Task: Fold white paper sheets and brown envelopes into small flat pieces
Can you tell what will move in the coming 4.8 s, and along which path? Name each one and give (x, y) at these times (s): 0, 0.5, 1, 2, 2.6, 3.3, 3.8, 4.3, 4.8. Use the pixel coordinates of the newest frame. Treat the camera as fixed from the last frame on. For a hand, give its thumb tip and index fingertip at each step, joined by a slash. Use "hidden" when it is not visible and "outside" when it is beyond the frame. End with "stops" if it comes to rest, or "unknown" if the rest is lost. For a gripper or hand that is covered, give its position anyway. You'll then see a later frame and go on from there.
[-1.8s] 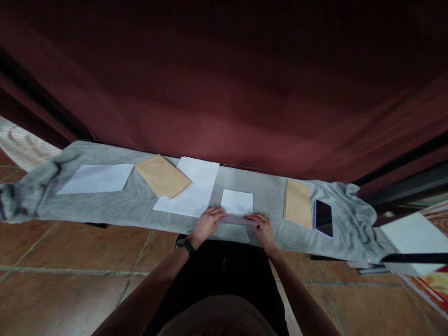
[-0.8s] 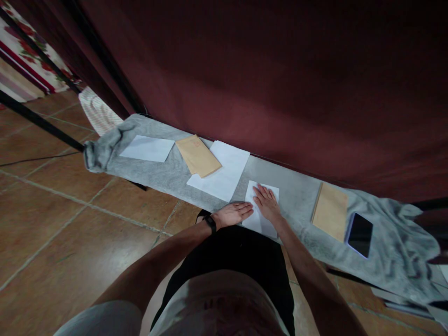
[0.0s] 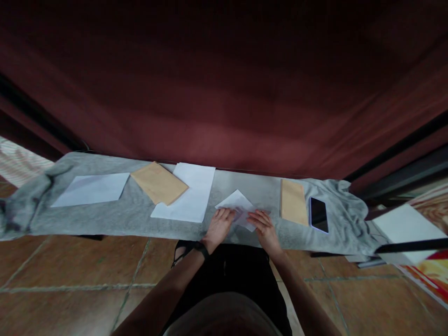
left hand: (230, 220)/(236, 214) (216, 222)/(223, 217) (231, 226)/(233, 213) (230, 209)/(228, 198) (229, 210)/(224, 197) (235, 231)/(230, 213) (230, 221)/(228, 208) (228, 208)/(226, 196) (226, 208)/(222, 195)
right hand: (258, 227)/(245, 221) (260, 219)/(247, 214) (234, 210)/(230, 203) (235, 206)/(236, 196) (248, 209)/(254, 199) (244, 221)/(248, 208) (248, 216)/(250, 205) (239, 207)/(241, 196) (250, 210)/(255, 200)

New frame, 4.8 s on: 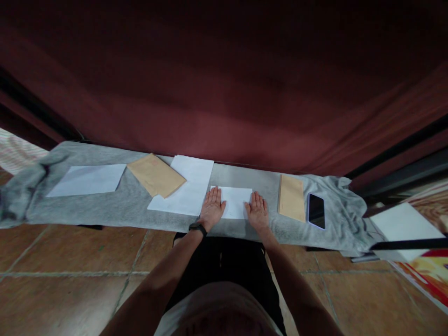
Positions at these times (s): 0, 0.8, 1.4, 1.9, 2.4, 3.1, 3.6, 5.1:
folded white paper sheet: (230, 203) (231, 202) (230, 209) (231, 213) (236, 197) (231, 203) stops
left hand: (224, 202)/(220, 189) (234, 222)/(234, 206) (218, 225)/(230, 214) (220, 225)/(231, 220) (227, 208)/(229, 206) (231, 216)/(227, 212) (232, 221)/(234, 227) (227, 219)/(226, 205)
right hand: (248, 205)/(253, 195) (248, 210)/(247, 215) (252, 231)/(255, 220) (253, 228)/(249, 223) (267, 199)/(270, 187) (239, 210)/(236, 200) (232, 211)/(231, 201) (236, 216)/(240, 204)

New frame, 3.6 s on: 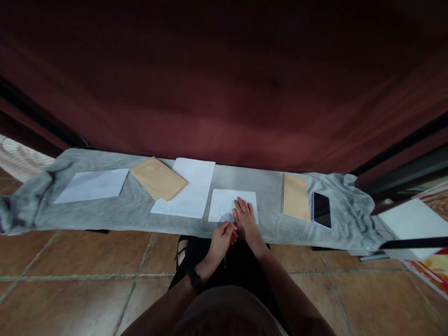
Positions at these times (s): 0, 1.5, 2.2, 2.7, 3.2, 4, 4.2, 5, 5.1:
left hand: (235, 222)/(237, 228) (230, 220)/(228, 206) (233, 230)/(232, 214) (234, 205)/(234, 195) (231, 201)/(229, 190) (236, 222)/(239, 209) (232, 226)/(233, 210) (226, 234)/(231, 220) (227, 234)/(232, 220)
right hand: (235, 212)/(234, 202) (239, 217)/(242, 205) (252, 222)/(255, 209) (236, 208)/(235, 198) (242, 202)/(247, 192) (241, 221)/(242, 208) (244, 224)/(249, 210) (231, 217)/(233, 205) (233, 210)/(234, 199)

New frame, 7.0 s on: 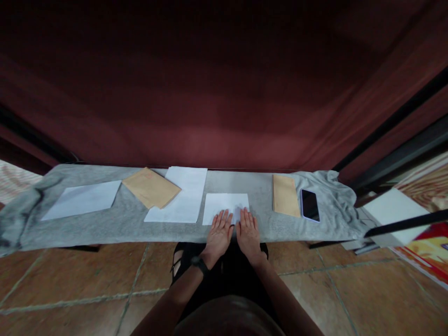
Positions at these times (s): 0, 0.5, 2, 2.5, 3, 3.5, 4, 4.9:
left hand: (230, 228)/(232, 214) (224, 227)/(220, 214) (224, 210)/(221, 199) (223, 223)/(224, 210) (219, 235)/(224, 220) (220, 242)/(226, 224) (219, 243)/(226, 226) (228, 216)/(229, 204)
right hand: (239, 225)/(241, 212) (239, 233)/(241, 219) (233, 206)/(240, 196) (241, 209)/(246, 198) (249, 218)/(252, 206) (233, 237)/(234, 222) (227, 216)/(224, 205) (230, 231)/(227, 220)

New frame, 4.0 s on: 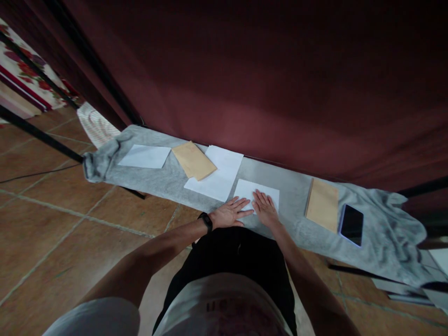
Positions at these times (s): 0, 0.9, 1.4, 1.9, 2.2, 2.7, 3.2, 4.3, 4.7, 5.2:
folded white paper sheet: (255, 199) (257, 197) (257, 197) (257, 198) (257, 198) (278, 173) (253, 208) (259, 201) stops
left hand: (243, 226)/(253, 213) (256, 205)/(260, 194) (255, 196)/(257, 183) (250, 221)/(258, 212) (250, 222)/(257, 210) (244, 202)/(243, 186) (246, 204)/(252, 197) (241, 208)/(246, 207) (246, 201)/(246, 200) (246, 199)/(244, 185)
right hand: (254, 204)/(253, 194) (256, 220)/(254, 208) (260, 222)/(266, 210) (272, 224)/(274, 214) (278, 211)/(279, 210) (293, 191)/(292, 188) (264, 232)/(258, 227) (272, 221)/(267, 218) (274, 213)/(271, 214) (275, 211)/(275, 205)

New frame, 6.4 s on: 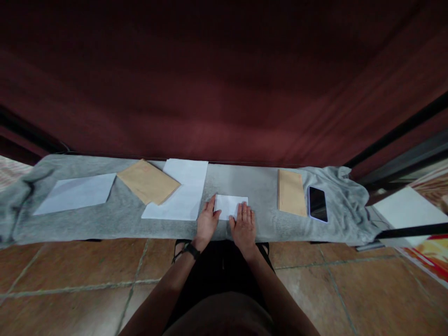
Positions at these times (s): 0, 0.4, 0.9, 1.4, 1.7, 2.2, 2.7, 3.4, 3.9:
left hand: (218, 211)/(215, 196) (217, 212)/(217, 198) (232, 217)/(234, 204) (230, 215)/(233, 203) (233, 218)/(230, 203) (234, 219)/(232, 204) (235, 213)/(237, 202) (229, 221)/(231, 209) (233, 232)/(239, 219)
right hand: (231, 217)/(240, 205) (232, 218)/(243, 205) (236, 216)/(241, 205) (231, 211)/(235, 201) (235, 215)/(239, 202) (239, 222)/(243, 207) (241, 222)/(242, 208) (243, 216)/(242, 206) (242, 212)/(242, 200)

